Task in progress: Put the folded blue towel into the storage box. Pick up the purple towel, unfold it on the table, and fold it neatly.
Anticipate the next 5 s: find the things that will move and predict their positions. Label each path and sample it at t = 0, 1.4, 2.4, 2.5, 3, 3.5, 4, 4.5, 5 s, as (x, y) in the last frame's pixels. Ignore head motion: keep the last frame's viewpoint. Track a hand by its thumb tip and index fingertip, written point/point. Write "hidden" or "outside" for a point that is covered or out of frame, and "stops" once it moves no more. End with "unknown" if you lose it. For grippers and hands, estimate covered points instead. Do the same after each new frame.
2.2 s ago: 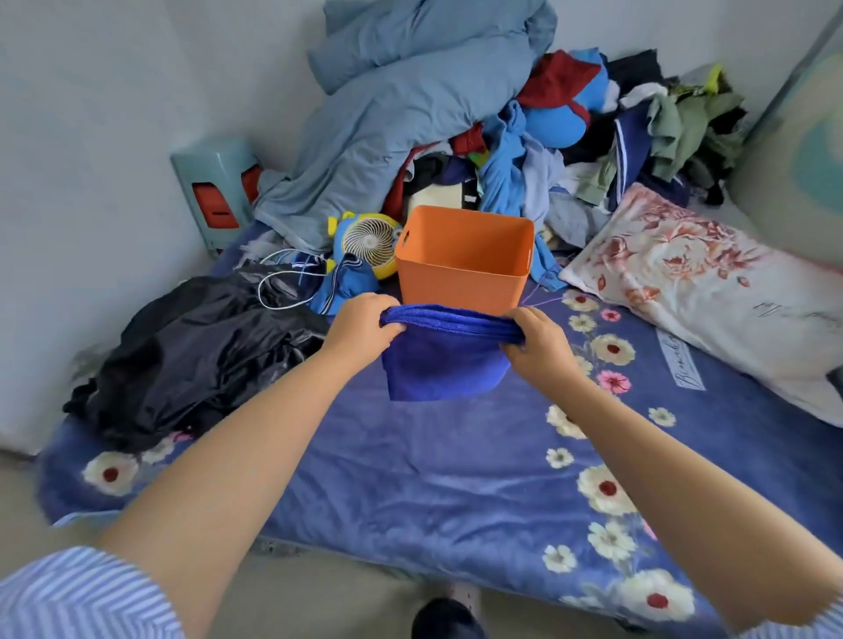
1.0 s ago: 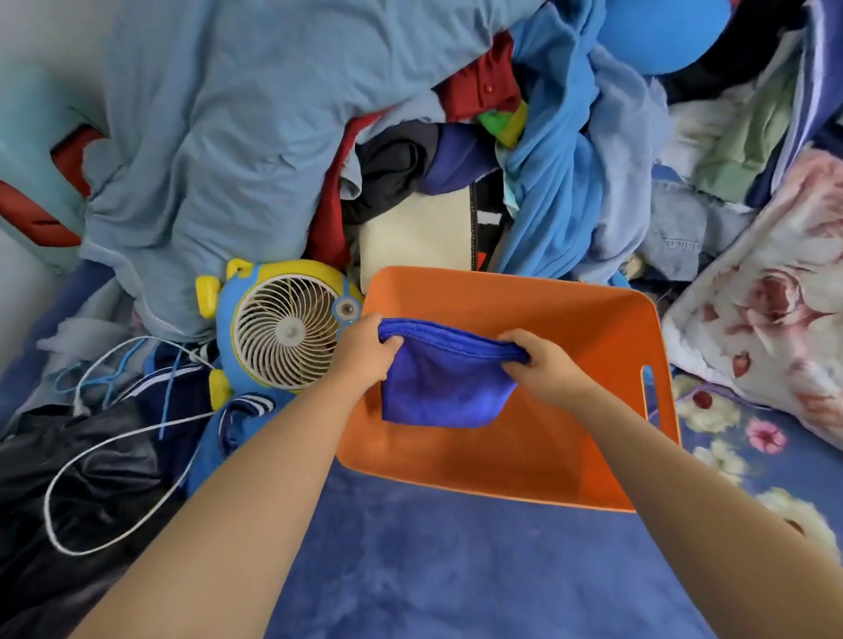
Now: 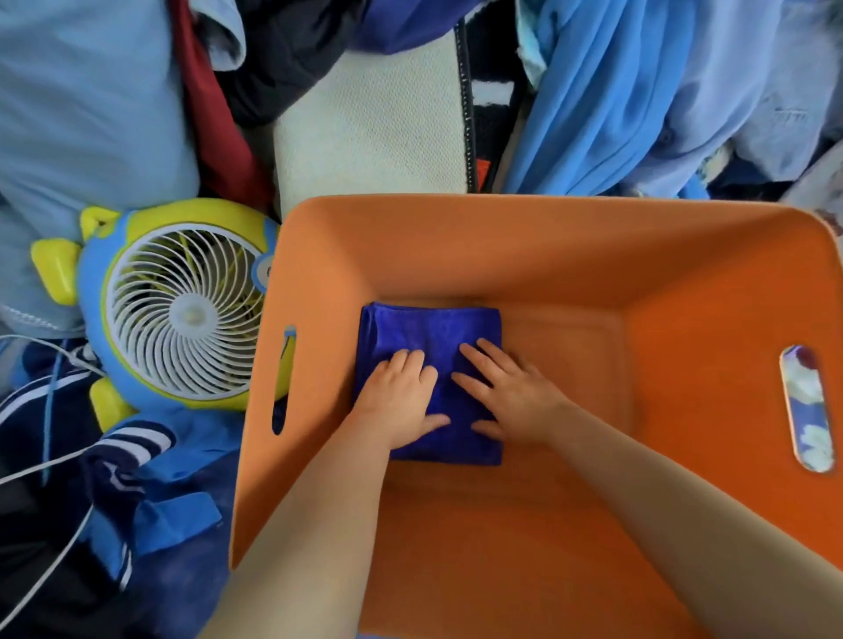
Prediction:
folded blue towel: (435, 382) (437, 430) (437, 430) hidden hidden hidden hidden hidden hidden

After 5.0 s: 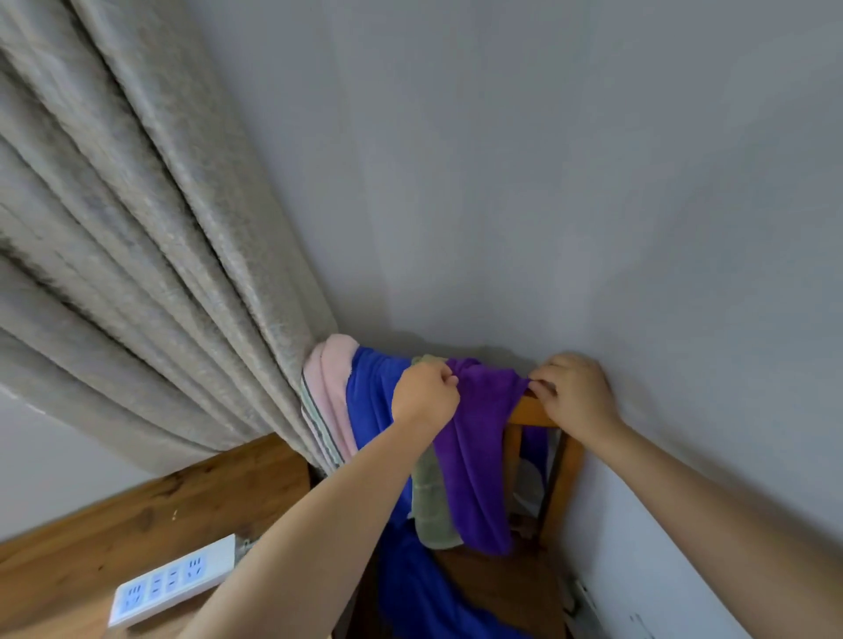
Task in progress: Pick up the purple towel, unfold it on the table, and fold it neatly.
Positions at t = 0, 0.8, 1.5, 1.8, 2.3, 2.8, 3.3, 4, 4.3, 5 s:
purple towel: (477, 441) (261, 599) outside outside outside outside outside outside outside outside
left hand: (446, 372)/(456, 394) (53, 579)/(60, 615) unknown
right hand: (537, 396)/(535, 393) (276, 508)/(278, 484) outside outside outside outside outside outside outside outside

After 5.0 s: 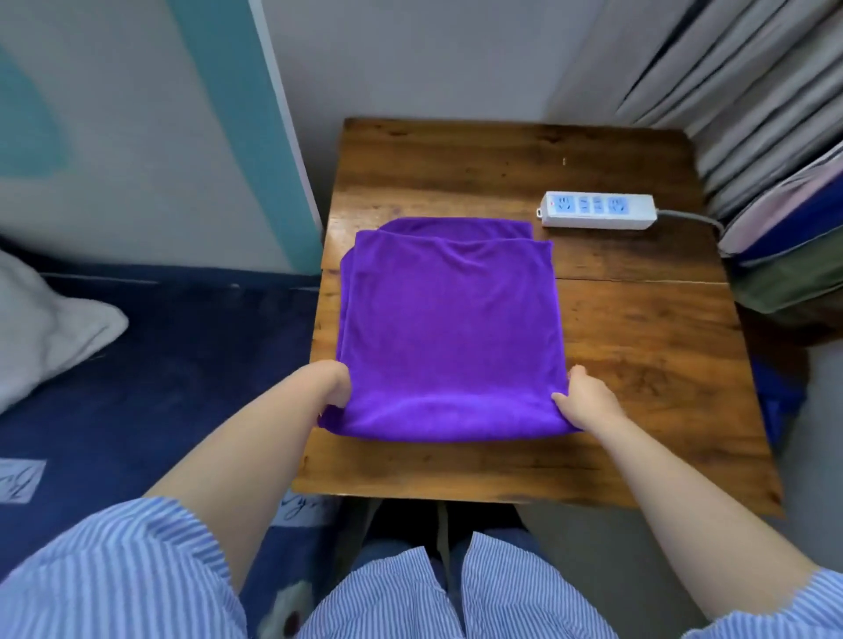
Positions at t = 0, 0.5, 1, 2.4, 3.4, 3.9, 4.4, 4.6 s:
purple towel: (450, 329) (450, 376) (457, 374) (449, 355) (448, 395) (450, 409) stops
left hand: (332, 400)/(324, 407) (342, 415)/(321, 416) (377, 273)/(378, 270) (364, 265)/(353, 269) (349, 284)/(344, 290) (357, 301)/(348, 303) (346, 288)/(342, 290) (342, 275)/(332, 281)
right hand: (556, 393)/(574, 384) (565, 404)/(571, 396) (533, 287)/(526, 274) (528, 258)/(528, 263) (580, 278)/(578, 285) (589, 294)/(593, 298) (601, 292)/(601, 295) (598, 296)/(601, 302)

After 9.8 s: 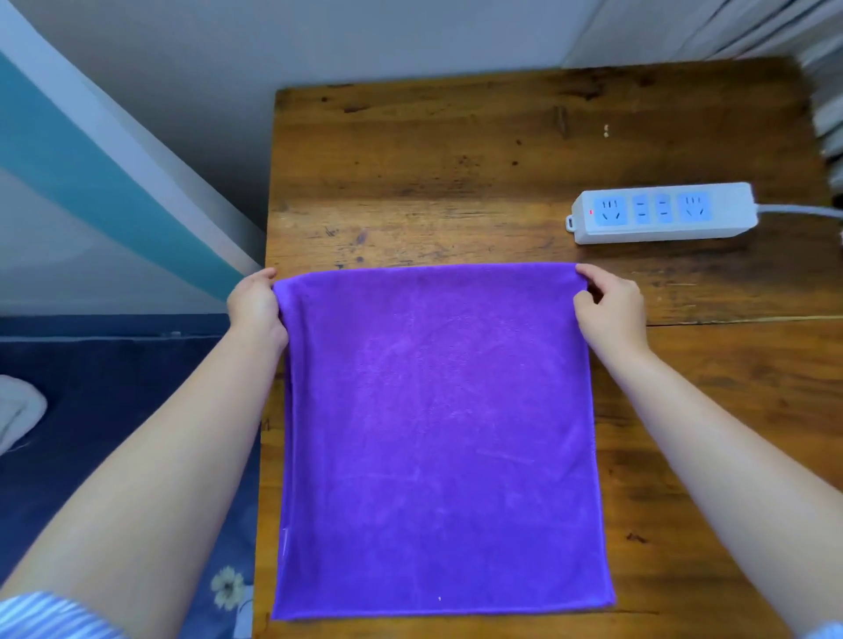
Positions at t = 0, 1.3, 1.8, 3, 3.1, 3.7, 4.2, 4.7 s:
purple towel: (441, 439) (437, 436) (437, 436) (425, 453) (430, 502) (431, 529) (438, 487) (440, 486)
left hand: (273, 284)/(276, 267) (370, 342)/(347, 297) (331, 487)/(303, 446) (266, 552)/(291, 547) (266, 589)/(264, 604) (252, 473)/(260, 474) (273, 401)/(284, 425) (295, 413)/(282, 396)
right hand: (582, 289)/(578, 263) (539, 321)/(562, 279) (539, 483)/(554, 434) (559, 568)/(562, 604) (566, 588)/(569, 615) (580, 457)/(574, 467) (597, 404)/(593, 443) (579, 420)/(601, 404)

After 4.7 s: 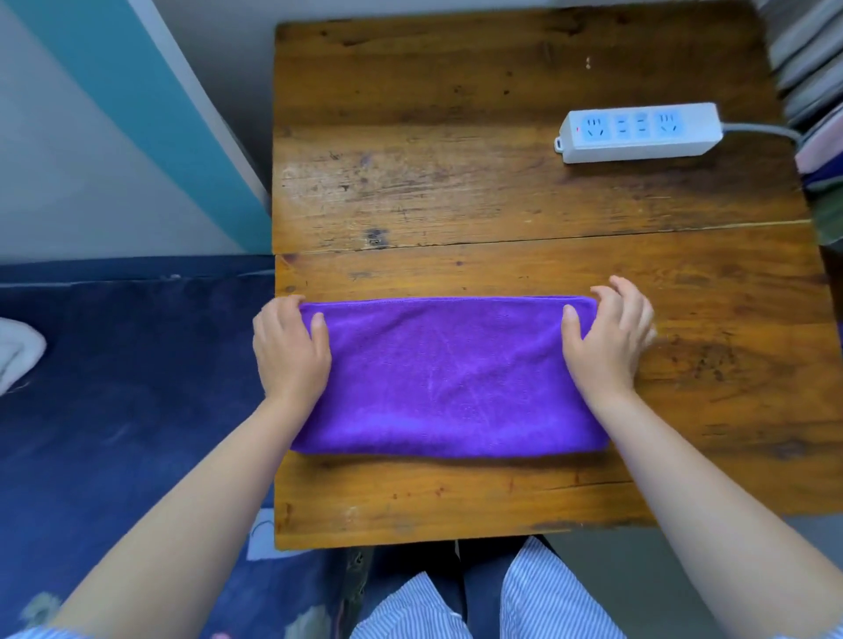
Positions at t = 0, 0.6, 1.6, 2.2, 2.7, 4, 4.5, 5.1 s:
purple towel: (448, 378) (447, 375) (441, 370) (520, 402) (627, 341) (567, 389) (556, 385) (554, 371)
left hand: (310, 312)/(296, 302) (335, 354)/(314, 317) (487, 345)/(485, 314) (592, 299)/(601, 296) (645, 204)/(678, 198) (495, 381)/(505, 367) (548, 404)/(535, 350) (598, 514)/(586, 463)
right hand: (573, 308)/(591, 296) (521, 351)/(530, 310) (579, 439)/(599, 441) (645, 406)/(655, 395) (807, 289)/(789, 262) (651, 419)/(649, 388) (636, 377)/(641, 334) (666, 403)/(639, 400)

